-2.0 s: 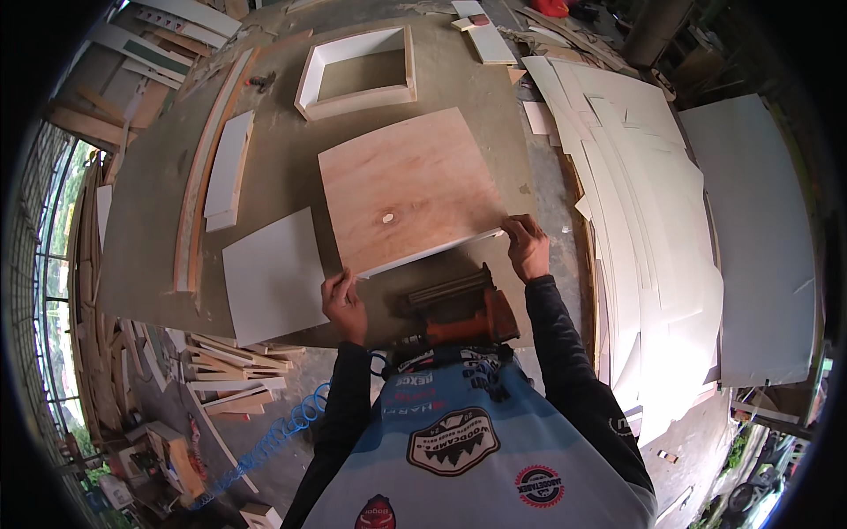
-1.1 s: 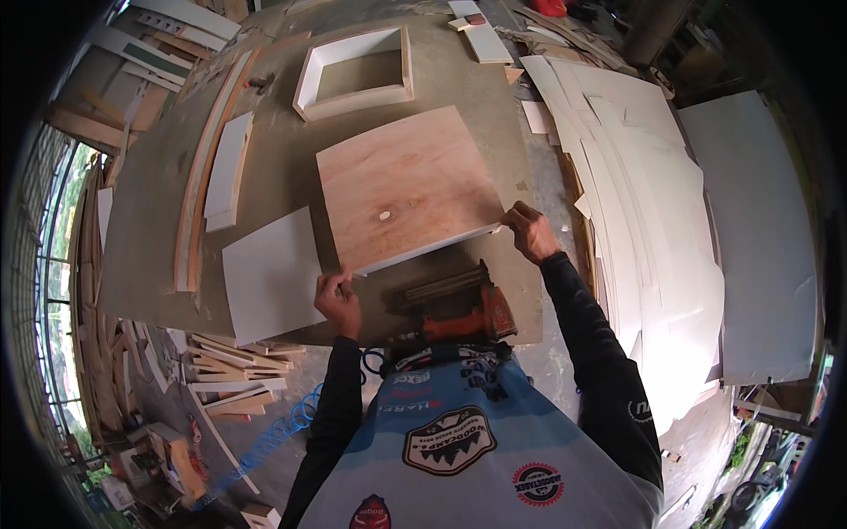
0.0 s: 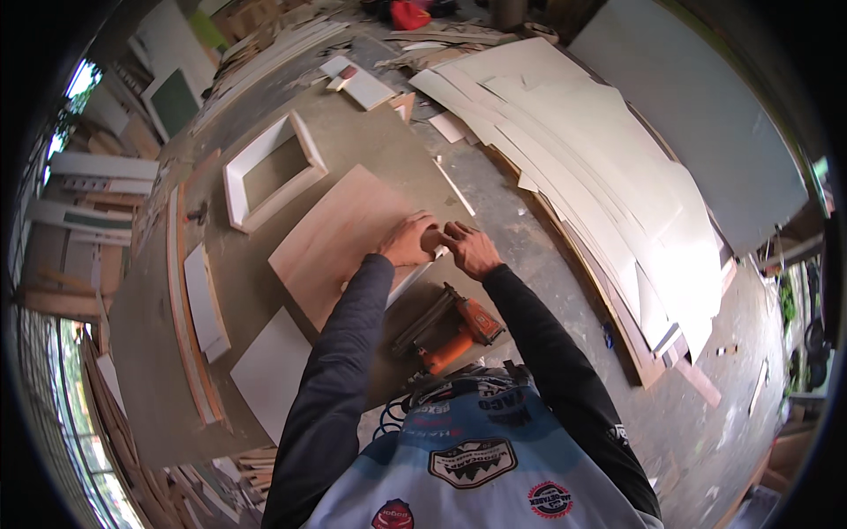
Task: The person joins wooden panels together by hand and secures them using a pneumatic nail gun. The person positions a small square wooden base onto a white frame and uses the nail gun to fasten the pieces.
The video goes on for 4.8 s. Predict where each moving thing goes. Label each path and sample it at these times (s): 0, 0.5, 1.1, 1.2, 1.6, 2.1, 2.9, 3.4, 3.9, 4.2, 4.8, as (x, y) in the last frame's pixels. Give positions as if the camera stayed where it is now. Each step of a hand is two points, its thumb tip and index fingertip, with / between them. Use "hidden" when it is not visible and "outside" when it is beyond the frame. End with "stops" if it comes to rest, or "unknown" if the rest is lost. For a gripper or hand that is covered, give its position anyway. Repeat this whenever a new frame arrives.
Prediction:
orange pneumatic nail gun: (453, 332) (453, 332) (471, 324) (481, 307) (526, 210) (473, 237) (467, 236) stops
blue coiled air hose: (389, 418) (389, 418) (389, 418) (389, 418) (428, 378) (483, 387) (485, 383) (483, 386) (492, 387) (499, 389) (386, 463)
left hand: (433, 253)/(435, 226) (434, 255)/(436, 232) (435, 253)/(436, 231) (436, 254)/(437, 229) (434, 259)/(435, 219) (433, 255)/(430, 215) (436, 257)/(435, 215) (435, 259)/(431, 215) (434, 259)/(431, 211) (436, 258)/(429, 212) (442, 397)/(435, 367)
right hand: (447, 248)/(443, 242) (464, 353)/(469, 371) (459, 337)/(468, 336) (474, 322)/(480, 319) (521, 216)/(523, 218) (475, 243)/(480, 247) (471, 245)/(477, 252) (470, 248)/(477, 254) (468, 249)/(475, 252) (466, 249)/(474, 255) (474, 240)/(471, 254)

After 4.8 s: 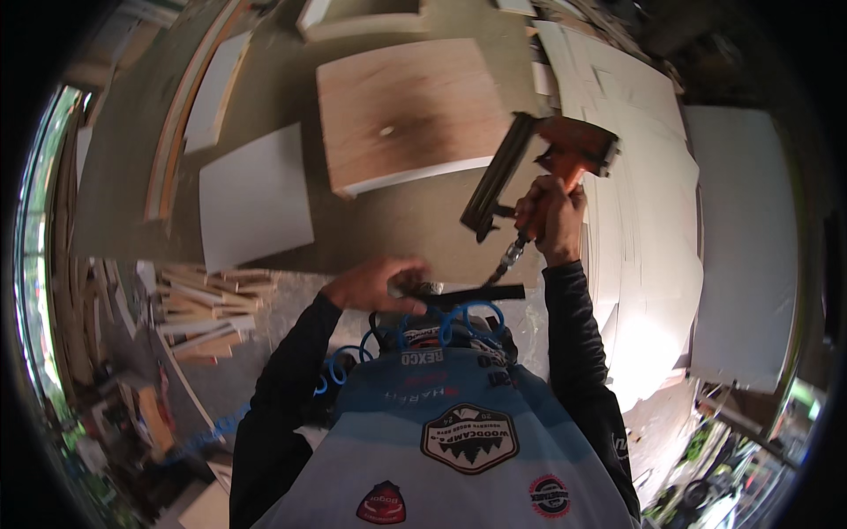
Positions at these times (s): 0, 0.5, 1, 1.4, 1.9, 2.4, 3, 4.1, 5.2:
orange pneumatic nail gun: (545, 165) (396, 123) (399, 91) (493, 177) (575, 209) (590, 207) (523, 177) (506, 170) (481, 171)
blue coiled air hose: (364, 350) (254, 339) (193, 376) (295, 394) (257, 403) (226, 346) (211, 335) (204, 350) (205, 352)
left hand: (417, 301)/(424, 266) (273, 339)/(261, 327) (347, 407)/(345, 396) (278, 387)/(279, 380) (344, 199)/(330, 179) (340, 200)/(336, 183) (344, 199)/(339, 184) (345, 199)/(343, 188) (346, 197)/(343, 190)
right hand: (548, 173)/(536, 183) (402, 125)/(392, 131) (420, 81)/(417, 84) (510, 163)/(499, 168) (588, 206)/(580, 207) (594, 203)/(587, 208) (516, 186)/(517, 194) (500, 185)/(503, 195) (478, 189)/(479, 195)

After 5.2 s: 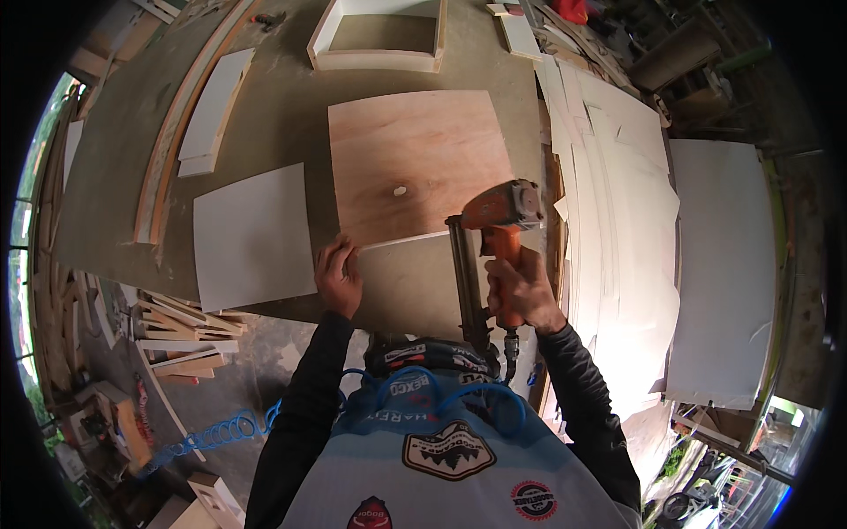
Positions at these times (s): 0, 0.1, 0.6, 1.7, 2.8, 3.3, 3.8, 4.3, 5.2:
plywood panel on white frame (drawer box): (420, 167) (421, 167) (418, 166) (420, 165) (421, 164) (419, 164) (421, 166) (429, 162) (386, 203)
orange pneumatic nail gun: (495, 245) (476, 246) (473, 247) (435, 250) (414, 253) (412, 252) (458, 246) (544, 299) (560, 253)
blue coiled air hose: (238, 428) (234, 429) (233, 429) (227, 424) (217, 434) (214, 424) (211, 443) (425, 353) (366, 408)
left hand: (353, 250)/(351, 244) (354, 249)/(351, 243) (354, 248)/(352, 242) (360, 247)/(356, 244) (341, 264)/(355, 241) (339, 263)/(356, 243) (349, 258)/(349, 234) (507, 224)/(510, 189) (362, 319)/(395, 279)
right hand: (492, 263)/(490, 267) (475, 265)/(474, 268) (468, 266)/(470, 269) (428, 276)/(428, 266) (415, 277)/(407, 272) (412, 279)/(407, 277) (460, 268)/(455, 264) (552, 294)/(547, 298) (569, 258)/(560, 260)

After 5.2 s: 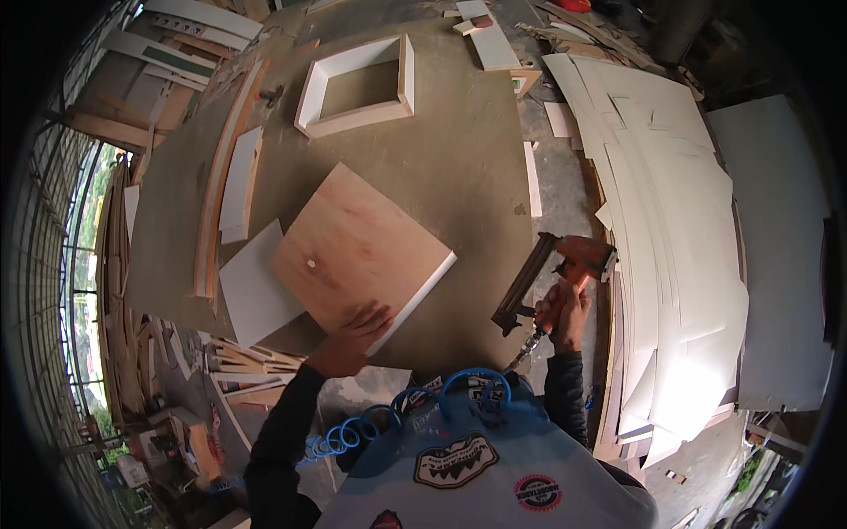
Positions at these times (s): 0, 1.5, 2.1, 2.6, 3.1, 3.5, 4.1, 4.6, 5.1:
plywood panel on white frame (drawer box): (360, 257) (343, 259) (342, 259) (341, 260) (342, 263) (340, 270) (333, 271) stops
orange pneumatic nail gun: (559, 275) (482, 260) (481, 261) (480, 265) (503, 265) (439, 309) (369, 348) (369, 349) (382, 342)
blue coiled air hose: (360, 430) (361, 412) (367, 407) (368, 409) (297, 442) (296, 456) (280, 455) stops
left hand: (361, 355)/(387, 319) (438, 274)/(436, 251) (441, 275)/(439, 253) (441, 275)/(438, 253) (376, 332)/(367, 310) (357, 351)/(331, 335) (343, 369)/(340, 336) (342, 368)/(342, 334) (339, 362)/(338, 336)
right hand: (568, 279)/(559, 282) (486, 277)/(488, 273) (485, 278)/(490, 277) (484, 278)/(488, 283) (505, 282)/(509, 281) (447, 327)/(447, 324) (379, 369)/(373, 361) (377, 372)/(369, 359) (388, 364)/(383, 352)

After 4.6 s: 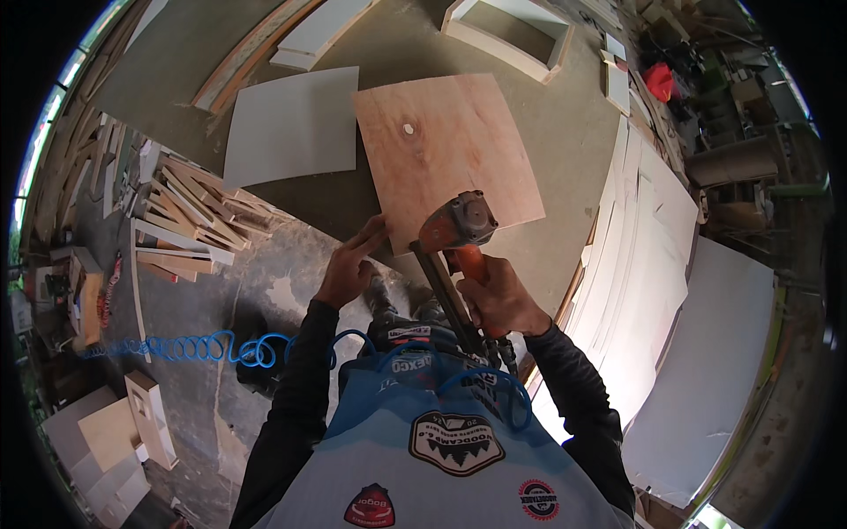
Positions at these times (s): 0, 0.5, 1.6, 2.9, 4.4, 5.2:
plywood panel on white frame (drawer box): (447, 157) (444, 160) (441, 161) (443, 161) (442, 161) (431, 161)
orange pneumatic nail gun: (462, 258) (477, 257) (508, 247) (550, 239) (576, 235) (600, 237)
blue coiled air hose: (251, 350) (250, 354) (251, 336) (282, 324) (300, 329) (298, 347)
left hand: (359, 265)/(390, 228) (363, 257)/(384, 227) (429, 190)/(425, 153) (423, 191)/(420, 156) (419, 188)/(416, 151) (375, 170)/(349, 151)
right hand: (465, 286)/(449, 268) (476, 283)/(465, 268) (507, 275)/(496, 265) (546, 267)/(530, 256) (564, 258)/(559, 255) (594, 240)/(587, 242)

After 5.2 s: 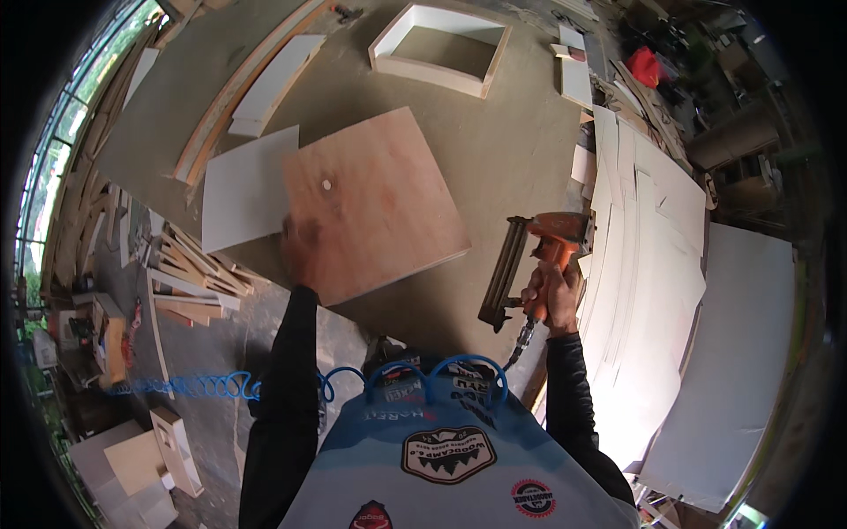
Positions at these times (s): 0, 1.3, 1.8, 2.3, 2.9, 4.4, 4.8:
plywood panel on white frame (drawer box): (372, 205) (339, 210) (363, 227) (367, 222) (354, 228) stops
orange pneumatic nail gun: (540, 259) (517, 275) (517, 275) (517, 275) (514, 276) (436, 332) (434, 333)
blue coiled air hose: (238, 386) (307, 363) (307, 363) (307, 363) (264, 376) (199, 417) (186, 411)
left hand: (319, 224)/(296, 209) (297, 177)/(297, 176) (378, 176)/(376, 148) (405, 305)/(406, 269) (405, 299)/(403, 271) (336, 303)/(316, 266) (374, 298)/(382, 267)
right hand: (546, 261)/(540, 263) (354, 301)/(352, 292) (315, 338)/(314, 316) (498, 305)/(497, 310) (503, 283)/(513, 275) (487, 330)/(483, 314) (489, 331)/(484, 314)

